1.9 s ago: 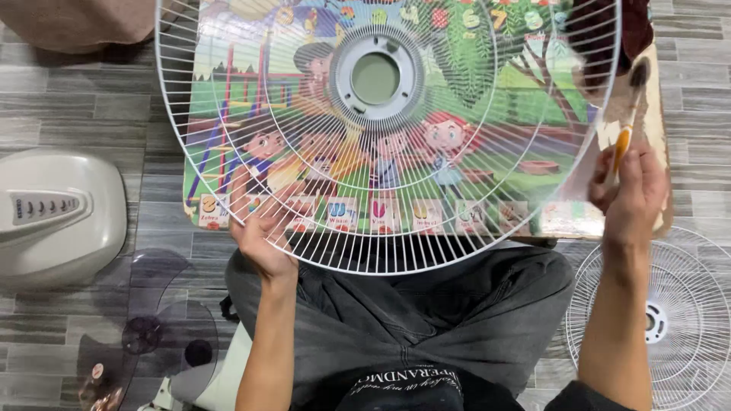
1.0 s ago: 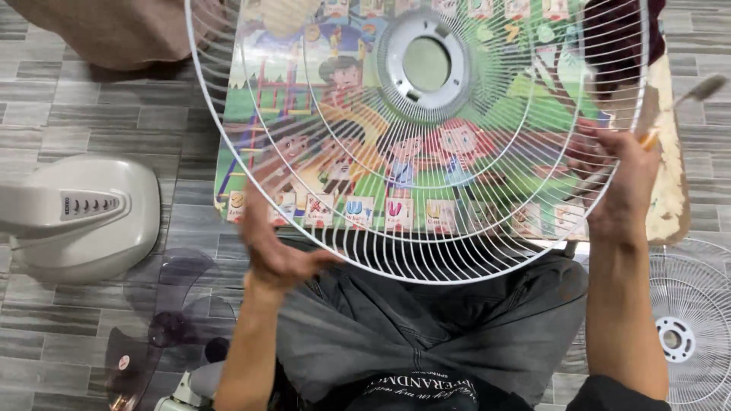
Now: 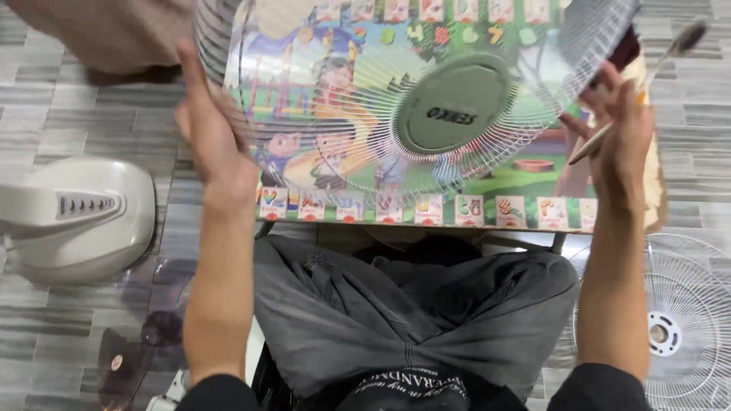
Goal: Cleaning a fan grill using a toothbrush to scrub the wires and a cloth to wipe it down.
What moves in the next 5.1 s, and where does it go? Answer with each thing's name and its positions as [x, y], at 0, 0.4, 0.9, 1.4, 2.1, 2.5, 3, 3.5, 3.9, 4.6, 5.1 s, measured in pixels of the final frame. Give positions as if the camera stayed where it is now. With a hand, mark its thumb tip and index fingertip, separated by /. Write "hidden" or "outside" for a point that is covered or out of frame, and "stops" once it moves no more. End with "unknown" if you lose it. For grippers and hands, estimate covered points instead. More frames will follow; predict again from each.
white wire fan cage with green SENKO hub: [420, 89] [399, 76] [401, 82] [390, 89] [381, 96] [375, 96] [383, 101] [377, 95] [376, 91] [375, 91] [383, 102]
orange and white toothbrush: [640, 91] [564, 103] [557, 112] [570, 113] [425, 164] [398, 120] [426, 161] [440, 177] [469, 171] [478, 163] [426, 84]
left hand: [187, 59]/[237, 62] [193, 108]/[226, 153] [211, 111]/[238, 156] [208, 106]/[238, 154] [202, 125]/[233, 168] [202, 130]/[230, 174] [207, 133]/[233, 177] [201, 139]/[228, 183] [199, 144]/[229, 187] [197, 146]/[226, 190] [207, 146]/[234, 182]
right hand: [628, 84]/[595, 67] [543, 96]/[533, 104] [540, 105]/[524, 120] [553, 118]/[538, 144] [436, 184]/[429, 164] [407, 138]/[401, 119] [439, 177]/[430, 159] [455, 206]/[443, 181] [474, 190]/[475, 169] [487, 184]/[482, 165] [437, 111]/[432, 91]

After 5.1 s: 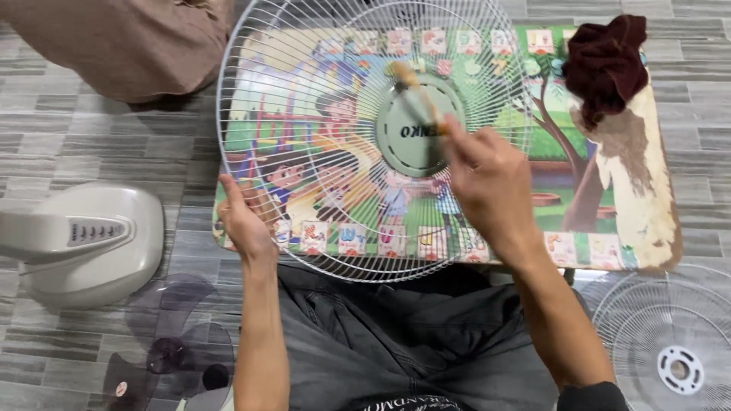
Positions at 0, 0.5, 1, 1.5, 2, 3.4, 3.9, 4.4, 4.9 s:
white wire fan cage with green SENKO hub: [391, 129] [383, 125] [391, 131] [395, 131] [391, 127] [383, 121] [379, 116] [375, 120] [375, 123]
orange and white toothbrush: [433, 114] [474, 86] [413, 74] [383, 104] [403, 215] [405, 255] [442, 252] [507, 207] [495, 194]
left hand: [219, 177]/[244, 212] [208, 179]/[237, 218] [212, 180]/[239, 217] [218, 184]/[242, 215] [219, 175]/[244, 210] [213, 178]/[247, 212] [210, 188]/[237, 223] [214, 187]/[240, 225] [216, 191]/[243, 227]
right hand: [445, 140]/[439, 121] [479, 113]/[478, 94] [431, 98]/[422, 82] [412, 124]/[393, 104] [436, 221]/[410, 208] [420, 274]/[410, 258] [455, 274]/[448, 258] [504, 223]/[505, 215] [498, 213]/[495, 201]

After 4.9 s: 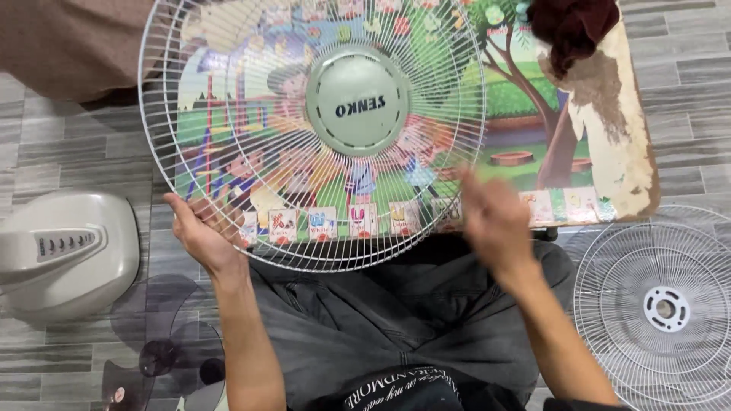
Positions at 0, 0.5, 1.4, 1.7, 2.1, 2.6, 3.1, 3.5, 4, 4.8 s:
white wire fan cage with green SENKO hub: [329, 105] [329, 109] [341, 104] [344, 112] [341, 113] [347, 112] [342, 107] [341, 111] [331, 109] [324, 105]
orange and white toothbrush: [460, 166] [458, 121] [302, 97] [342, 90] [347, 164] [352, 152] [346, 157] [365, 205] [407, 238] [438, 234]
left hand: [168, 196]/[204, 229] [164, 199]/[198, 236] [165, 202]/[208, 223] [168, 202]/[212, 231] [167, 199]/[209, 226] [169, 198]/[208, 228] [170, 201]/[209, 229] [170, 204]/[211, 224] [170, 214]/[212, 214] [168, 202]/[208, 228]
right hand: [465, 185]/[460, 173] [455, 147]/[455, 136] [325, 127]/[314, 96] [358, 105]/[340, 95] [378, 170]/[353, 162] [379, 162]/[361, 157] [369, 174]/[354, 163] [394, 223]/[378, 211] [420, 259]/[414, 237] [442, 254]/[439, 238]

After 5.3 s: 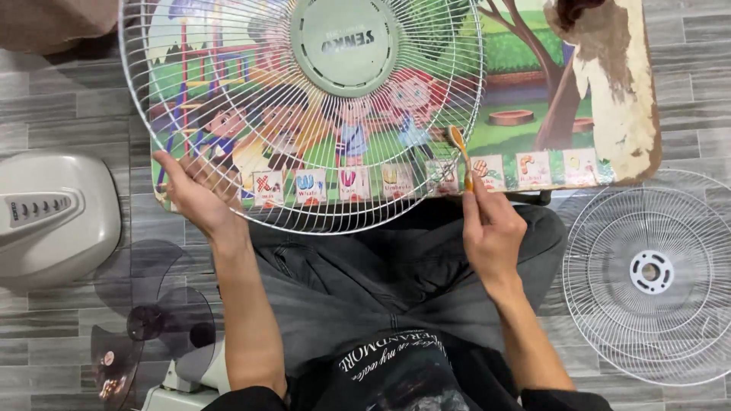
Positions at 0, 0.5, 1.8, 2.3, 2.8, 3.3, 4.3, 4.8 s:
white wire fan cage with green SENKO hub: [318, 55] [343, 58] [387, 76] [369, 71] [371, 78] [366, 82] [381, 86] [378, 83]
orange and white toothbrush: [468, 174] [480, 180] [406, 193] [349, 134] [300, 105] [276, 62] [309, 107] [284, 102]
left hand: [151, 154]/[198, 183] [203, 166]/[247, 186] [344, 205]/[350, 209] [349, 206]/[354, 213] [344, 208]/[350, 212] [344, 211]/[352, 215] [349, 214]/[355, 227] [349, 220]/[355, 227]
right hand: [466, 191]/[468, 176] [479, 200]/[482, 184] [430, 195]/[419, 179] [360, 132]/[365, 129] [312, 104]/[312, 96] [281, 54]/[291, 53] [331, 107]/[339, 102] [292, 95]/[296, 94]

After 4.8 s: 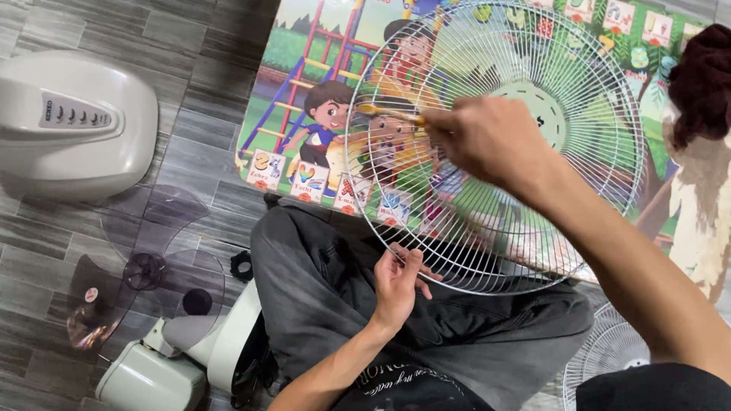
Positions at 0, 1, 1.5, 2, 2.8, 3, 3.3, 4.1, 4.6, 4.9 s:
white wire fan cage with green SENKO hub: [505, 137] [508, 146] [507, 146] [503, 149] [494, 154] [498, 155] [497, 155] stops
orange and white toothbrush: [411, 118] [458, 83] [445, 71] [462, 89] [518, 51] [585, 60] [555, 48] [646, 120] [665, 191] [670, 172]
left hand: [416, 255]/[413, 261] [415, 258]/[412, 265] [412, 258]/[413, 265] [410, 258]/[411, 263] [404, 261]/[407, 265] [405, 261]/[408, 266] [403, 260]/[406, 267] stops
right hand: [428, 118]/[424, 114] [477, 90]/[457, 83] [460, 84]/[462, 94] [475, 98]/[475, 110] [538, 71]/[520, 50] [594, 74]/[586, 91] [567, 58]/[557, 68] [651, 136]/[643, 145] [666, 220]/[669, 207] [673, 192]/[670, 186]

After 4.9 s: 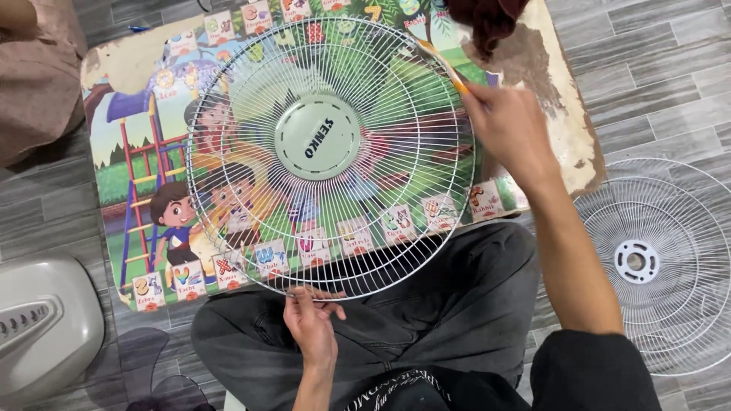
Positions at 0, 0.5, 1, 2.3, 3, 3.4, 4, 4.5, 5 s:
white wire fan cage with green SENKO hub: [326, 151] [322, 148] [319, 144] [325, 149] [308, 146] [313, 147] [323, 146] [323, 149] [328, 146]
orange and white toothbrush: [455, 80] [472, 137] [462, 231] [427, 246] [313, 233] [223, 119] [237, 103] [248, 103] [251, 72]
left hand: [296, 290]/[312, 290] [293, 288]/[310, 290] [292, 286]/[306, 286] [316, 279]/[328, 288] [320, 275]/[329, 278] [320, 276]/[328, 279] [320, 280]/[327, 282] stops
right hand: [466, 95]/[469, 89] [479, 158]/[479, 140] [468, 254]/[469, 234] [448, 256]/[445, 253] [324, 224]/[327, 216] [235, 111]/[232, 107] [251, 97]/[252, 91] [267, 98]/[260, 96] [265, 73]/[292, 85]

